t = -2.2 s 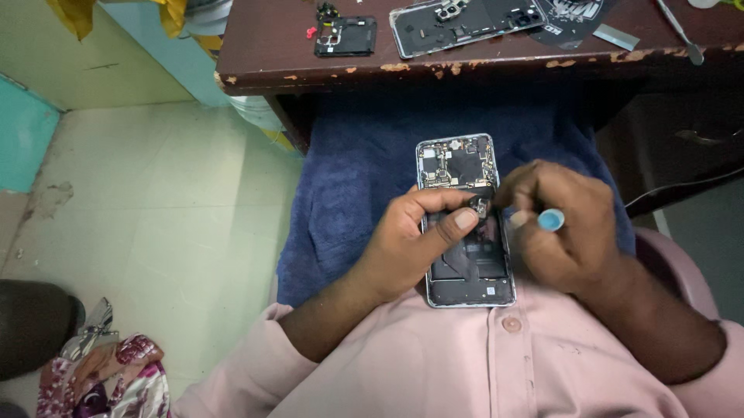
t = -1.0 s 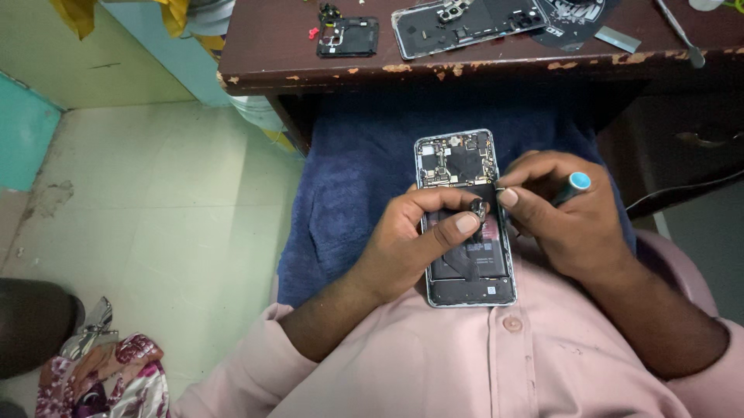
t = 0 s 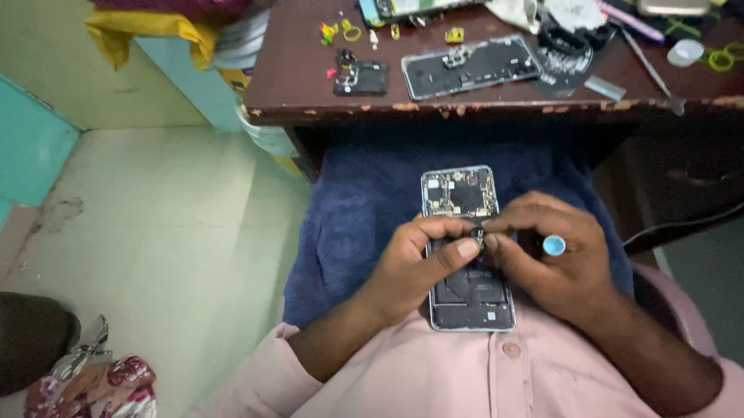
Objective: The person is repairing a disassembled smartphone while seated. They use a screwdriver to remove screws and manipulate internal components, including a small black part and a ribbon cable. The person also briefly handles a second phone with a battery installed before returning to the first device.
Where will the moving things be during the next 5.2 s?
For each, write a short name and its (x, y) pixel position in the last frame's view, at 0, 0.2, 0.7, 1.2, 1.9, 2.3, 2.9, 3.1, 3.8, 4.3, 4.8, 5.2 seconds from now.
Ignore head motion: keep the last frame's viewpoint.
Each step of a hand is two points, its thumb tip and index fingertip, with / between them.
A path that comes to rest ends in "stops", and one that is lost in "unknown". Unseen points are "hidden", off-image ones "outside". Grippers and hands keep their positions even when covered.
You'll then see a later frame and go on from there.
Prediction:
opened phone with black and red battery: (467, 247) (463, 248) (456, 247) (446, 248) (419, 246) (408, 239) (398, 236) (411, 203) (447, 209) (440, 210) stops
teal precision screwdriver: (549, 246) (530, 251) (528, 215) (488, 1) outside outside (449, 75) (444, 262) (623, 226) (621, 268) (592, 286) (602, 275)
opened phone with white and yellow battery: (421, 5) (421, 5) (421, 5) (421, 5) outside outside (394, 102) (400, 252) (430, 277) (437, 273) stops
small black camera module: (478, 235) (477, 229) hidden hidden (457, 33) (457, 33) (457, 33) (457, 33) hidden hidden hidden hidden
left hand: (469, 246)/(481, 243) (465, 242)/(479, 241) (453, 231)/(473, 232) (447, 234)/(464, 230) (405, 224)/(379, 165) (396, 223)/(401, 181) (364, 195)/(426, 194) (381, 193)/(435, 212) (424, 217)/(484, 236) (421, 223)/(486, 239) stops
right hand: (490, 245)/(489, 226) (477, 264)/(478, 214) (482, 213)/(475, 175) (469, 27)/outside (436, 11)/outside (438, 18)/outside (458, 133)/(418, 38) (456, 289)/(400, 206) (712, 167)/(632, 211) (607, 259)/(647, 226) (575, 275)/(634, 252) (595, 258)/(654, 242)

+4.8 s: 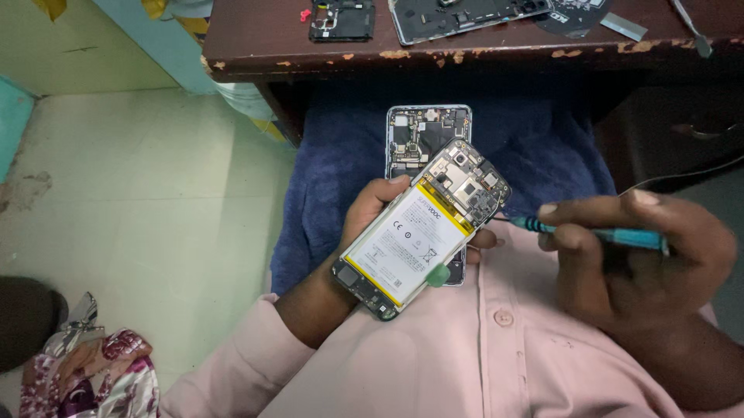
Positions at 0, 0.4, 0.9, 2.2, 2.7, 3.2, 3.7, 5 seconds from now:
teal precision screwdriver: (587, 232) (599, 220) (593, 216) (573, 198) (573, 188) (577, 193) (573, 194) hidden
opened phone with white and yellow battery: (421, 230) (422, 231) (422, 232) (423, 245) (421, 243) (422, 241) stops
right hand: (569, 222)/(636, 191) (592, 203)/(659, 180) (586, 203)/(647, 190) (524, 200)/(609, 165) (548, 190)/(615, 152) (597, 188)/(587, 155) (576, 217)/(577, 172) (494, 210)/(498, 190)

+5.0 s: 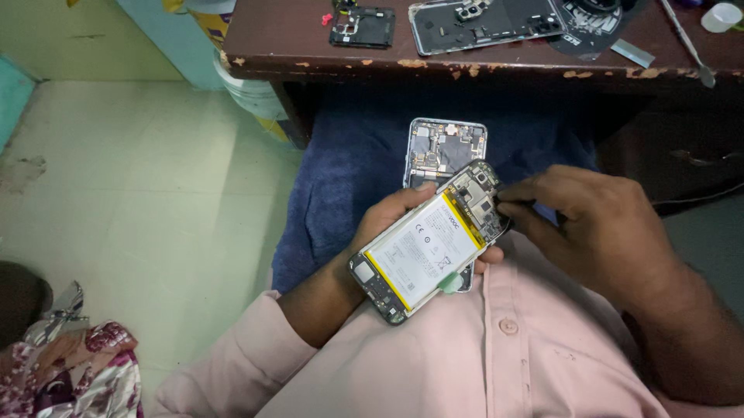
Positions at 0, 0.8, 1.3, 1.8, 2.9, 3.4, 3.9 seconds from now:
opened phone with black and red battery: (442, 165) (441, 169) (442, 166) (442, 164) (430, 199) (435, 194) (437, 199)
teal precision screwdriver: hidden hidden hidden (573, 236) outside outside outside
opened phone with white and yellow battery: (430, 242) (423, 247) (423, 244) (429, 242) outside outside outside
left hand: (428, 183)/(487, 199) (433, 186)/(487, 197) (431, 185)/(487, 199) (431, 183)/(490, 196) (415, 164)/(473, 186) (421, 164)/(467, 182) (433, 190)/(452, 176)
right hand: (506, 218)/(511, 199) (495, 216)/(505, 204) (528, 202)/(535, 195) (534, 192)/(522, 208) outside outside outside

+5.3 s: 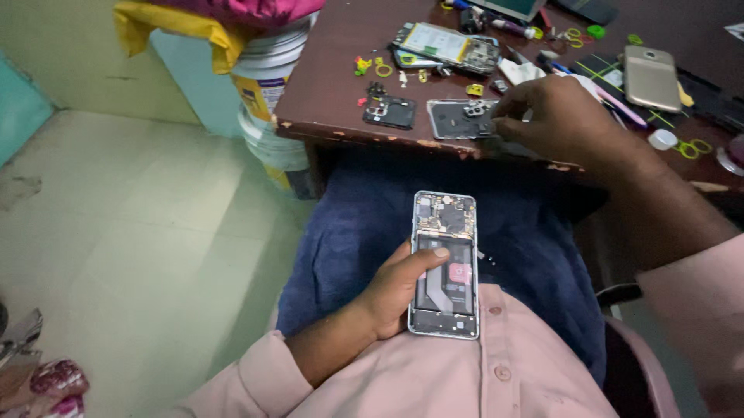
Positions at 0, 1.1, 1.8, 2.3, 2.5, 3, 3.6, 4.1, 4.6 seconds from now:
teal precision screwdriver: hidden hidden (534, 233) (523, 191) (515, 216) (527, 229) hidden hidden hidden
black motherboard cover: (389, 111) (395, 115) (465, 219) (454, 174) (445, 205) (455, 213) (405, 113) (397, 108) (397, 108)
left hand: (443, 253)/(457, 239) (443, 251)/(456, 238) (439, 256)/(463, 243) (440, 258)/(457, 243) (436, 259)/(457, 242) (425, 243)/(463, 246) (427, 244)/(455, 230) stops
right hand: (498, 127)/(497, 113) (412, 136)/(410, 78) (478, 255)/(531, 181) (466, 215)/(525, 135) (462, 237)/(516, 161) (474, 246)/(532, 168) (417, 131)/(441, 46) (556, 117)/(561, 110) (553, 149)/(546, 138)

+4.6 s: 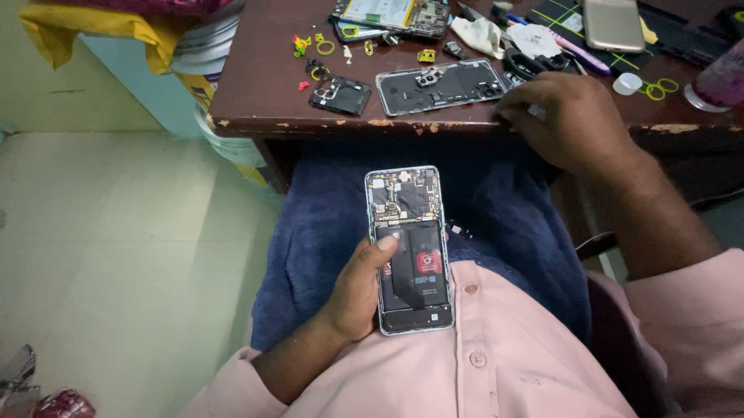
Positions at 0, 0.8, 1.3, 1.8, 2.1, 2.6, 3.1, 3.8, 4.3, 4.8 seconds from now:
opened phone with black and red battery: (409, 250) (395, 247) (381, 243) (420, 237) (432, 251) (452, 257) (462, 270) (464, 272) (469, 272) (463, 268)
teal precision screwdriver: hidden hidden hidden hidden hidden (547, 234) (565, 247) (553, 268) (550, 283) (547, 281)
left hand: (390, 238)/(426, 230) (375, 233)/(410, 220) (358, 231)/(387, 211) (384, 197)/(453, 205) (384, 200)/(470, 212) (398, 222)/(481, 227) (425, 270)/(483, 211) (420, 270)/(485, 223) (424, 279)/(487, 237) (421, 263)/(485, 229)
right hand: (513, 118)/(504, 106) (495, 108)/(492, 103) (514, 144)/(521, 137) (520, 211)/(518, 211) (507, 233)/(505, 228) (506, 225)/(503, 215) (510, 230)/(512, 217) (515, 237)/(518, 224) (523, 228)/(528, 222) (523, 227)/(524, 226)

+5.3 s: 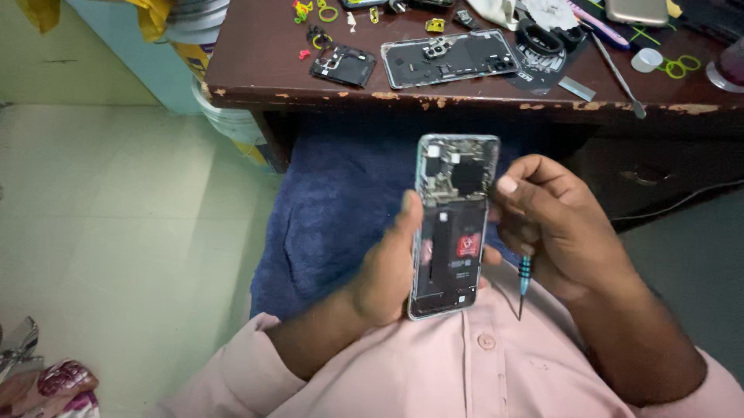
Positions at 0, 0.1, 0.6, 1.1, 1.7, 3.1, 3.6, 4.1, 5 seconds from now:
opened phone with black and red battery: (452, 226) (443, 225) (442, 256) (444, 258) (445, 260) (442, 262) (441, 263) (440, 258) (428, 256)
teal precision screwdriver: (528, 253) (528, 255) (567, 231) (602, 189) (595, 191) (564, 241) (562, 235) (581, 232) (540, 219)
left hand: (403, 192)/(481, 203) (396, 181)/(478, 201) (397, 186)/(495, 230) (411, 202)/(490, 228) (424, 241)/(489, 250) (430, 263)/(489, 257) (431, 262)/(487, 259) (423, 260)/(488, 256) (411, 256)/(467, 256)
right hand: (514, 184)/(514, 186) (526, 187)/(527, 183) (547, 268)/(585, 160) (546, 203)/(683, 141) (549, 207)/(667, 146) (585, 235)/(567, 200) (591, 240)/(566, 202) (544, 236)/(603, 188) (501, 226)/(558, 197)

